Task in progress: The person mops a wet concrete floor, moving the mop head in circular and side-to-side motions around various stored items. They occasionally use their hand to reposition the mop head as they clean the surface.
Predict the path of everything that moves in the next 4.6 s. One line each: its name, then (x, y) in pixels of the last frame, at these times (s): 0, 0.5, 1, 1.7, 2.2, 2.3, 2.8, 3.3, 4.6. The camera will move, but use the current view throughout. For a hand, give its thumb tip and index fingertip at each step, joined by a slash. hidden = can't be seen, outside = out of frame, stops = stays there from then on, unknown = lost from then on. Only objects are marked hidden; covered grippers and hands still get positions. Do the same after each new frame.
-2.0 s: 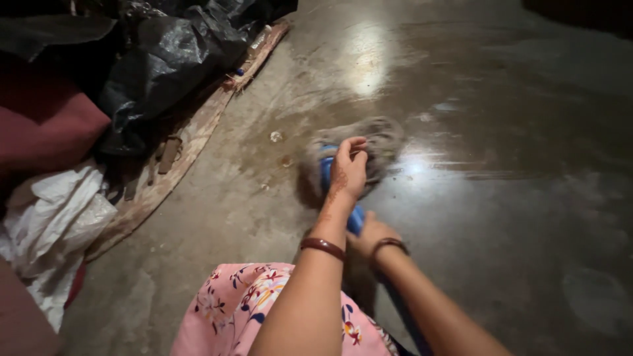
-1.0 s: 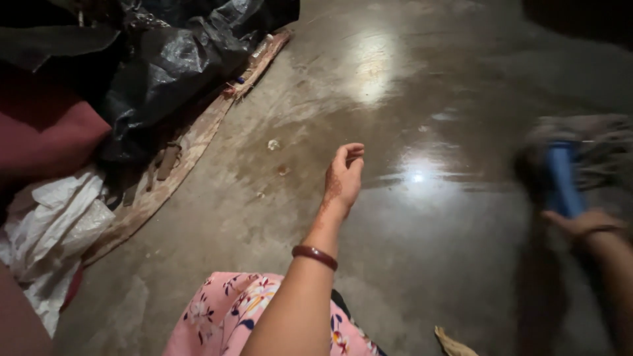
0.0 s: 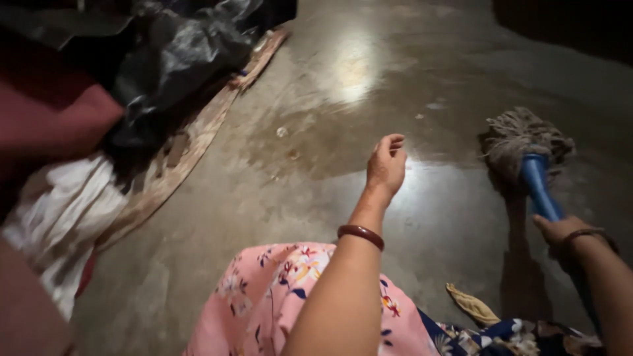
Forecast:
string mop with blue handle: (537, 181) (430, 180) (451, 179) (481, 177) (439, 173) (455, 165) (628, 209) (376, 196) (371, 126)
left hand: (400, 151)/(399, 138) (390, 149)/(391, 138) (396, 147)/(397, 137) (414, 128)/(417, 118) (368, 150)/(372, 143) (357, 154)/(360, 147) (384, 143)/(386, 135) (385, 141)/(386, 131) (390, 140)/(388, 127)
right hand: (528, 217)/(549, 234) (436, 240)/(460, 226) (456, 212)/(457, 216) (482, 209)/(492, 213) (437, 205)/(457, 205) (452, 199)/(472, 200) (613, 237)/outside (379, 218)/(394, 215) (380, 168)/(395, 167)

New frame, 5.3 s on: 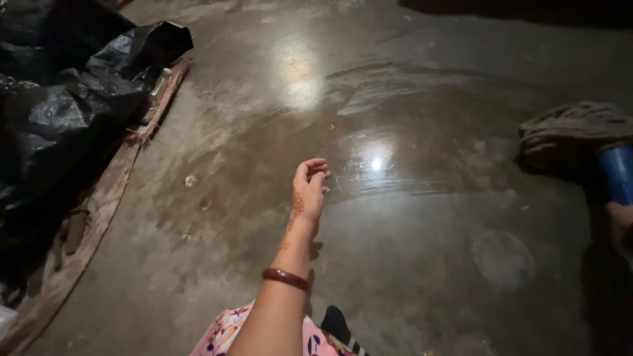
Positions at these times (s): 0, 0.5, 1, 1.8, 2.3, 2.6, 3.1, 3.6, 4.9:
string mop with blue handle: (619, 174) (388, 181) (485, 176) (361, 183) (568, 154) (560, 151) (383, 114) (588, 121) (533, 185)
left hand: (321, 173)/(323, 161) (335, 171)/(335, 159) (327, 176)/(328, 165) (345, 174)/(347, 163) (322, 175)/(325, 166) (335, 168)/(338, 157) (347, 161)/(348, 147) (338, 162)/(338, 147) (357, 158)/(357, 143)
right hand: (547, 194)/(571, 198) (399, 220)/(414, 213) (483, 208)/(501, 212) (372, 220)/(391, 213) (556, 187)/(582, 190) (551, 181)/(578, 185) (392, 145)/(406, 139) (580, 152)/(604, 152) (528, 221)/(552, 222)

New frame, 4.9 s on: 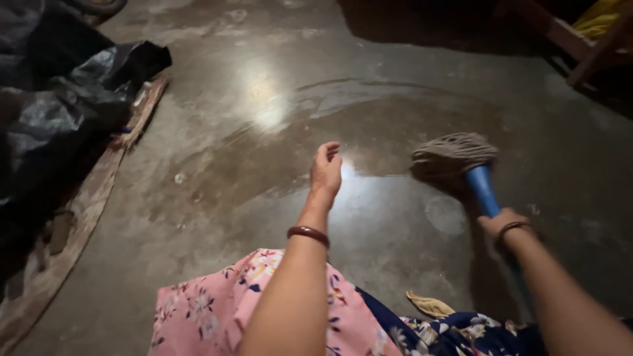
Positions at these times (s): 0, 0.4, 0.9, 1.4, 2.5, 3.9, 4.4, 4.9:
string mop with blue handle: (483, 189) (367, 201) (425, 188) (485, 179) (623, 172) (467, 185) (374, 156) (535, 133)
left hand: (337, 157)/(337, 145) (360, 152)/(358, 140) (378, 154)/(375, 140) (371, 148)/(371, 135) (391, 146)/(391, 135) (378, 146)/(377, 134) (373, 145)/(372, 133) (373, 138)/(372, 127)
right hand: (479, 219)/(498, 221) (359, 216)/(381, 211) (429, 218)/(448, 217) (482, 210)/(501, 212) (610, 199)/outside (466, 218)/(489, 218) (373, 176)/(390, 176) (525, 156)/(551, 158)

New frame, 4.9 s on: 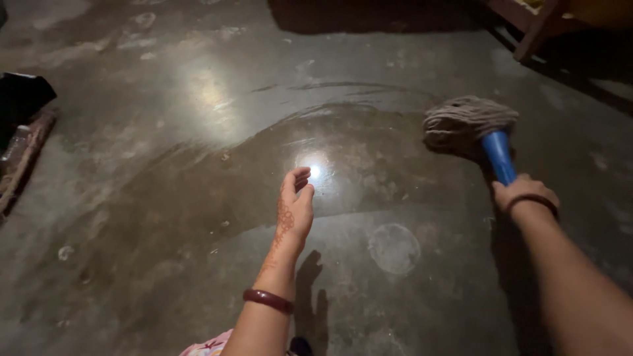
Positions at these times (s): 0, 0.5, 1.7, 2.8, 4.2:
string mop with blue handle: (500, 155) (383, 212) (395, 216) hidden (450, 207)
left hand: (310, 185)/(308, 168) (307, 196)/(305, 179) (337, 192)/(337, 178) (343, 192)/(344, 178) (327, 212)/(319, 184)
right hand: (490, 184)/(517, 183) (382, 260)/(407, 246) (401, 264)/(421, 253) unknown

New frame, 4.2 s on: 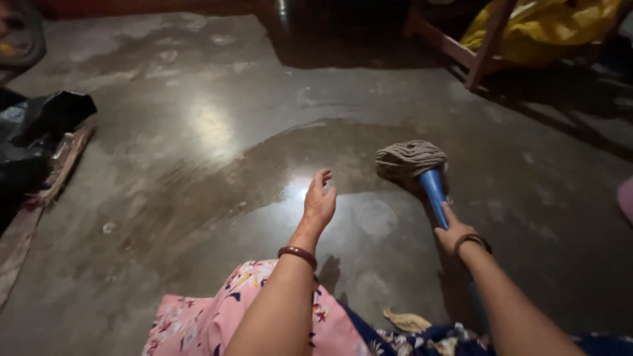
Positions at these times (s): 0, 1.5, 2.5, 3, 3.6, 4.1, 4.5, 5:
string mop with blue handle: (433, 192) (343, 198) (285, 196) (228, 212) (273, 198) (203, 245) (182, 221) (223, 170)
left hand: (332, 185)/(327, 166) (268, 201)/(267, 181) (227, 213)/(218, 200) (184, 223)/(173, 207) (124, 263)/(115, 245) (131, 257)/(128, 245) (123, 257)/(110, 242) (132, 238)/(122, 225)
right hand: (436, 228)/(447, 199) (345, 240)/(352, 204) (294, 231)/(307, 218) (239, 245)/(253, 237) (280, 227)/(290, 215) (225, 281)/(233, 265) (206, 248)/(217, 233) (235, 197)/(244, 188)

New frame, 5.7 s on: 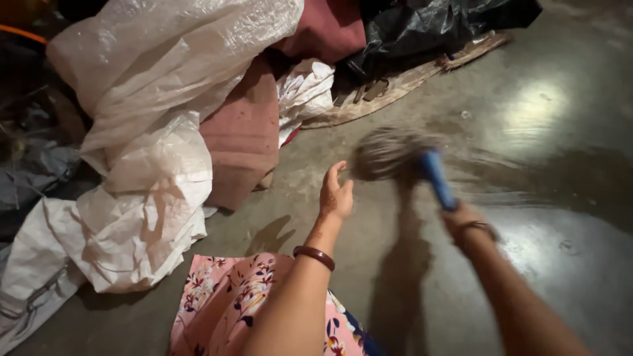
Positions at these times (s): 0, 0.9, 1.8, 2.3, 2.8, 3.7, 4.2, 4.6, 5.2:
string mop with blue handle: (436, 176) (350, 220) (457, 200) (459, 173) (521, 235) (630, 291) (460, 224) (497, 198) outside
left hand: (349, 183)/(343, 163) (343, 188)/(339, 173) (391, 187)/(388, 170) (370, 185)/(370, 170) (387, 194)/(387, 179) (416, 196)/(419, 185) (427, 194)/(431, 182) (413, 191)/(417, 182) (419, 191)/(422, 182)
right hand: (441, 211)/(451, 209) (360, 256)/(373, 249) (457, 237)/(470, 235) (458, 207)/(468, 208) (514, 274)/(527, 278) (606, 324)/(625, 340) (454, 268)/(471, 265) (493, 237)/(510, 238) outside

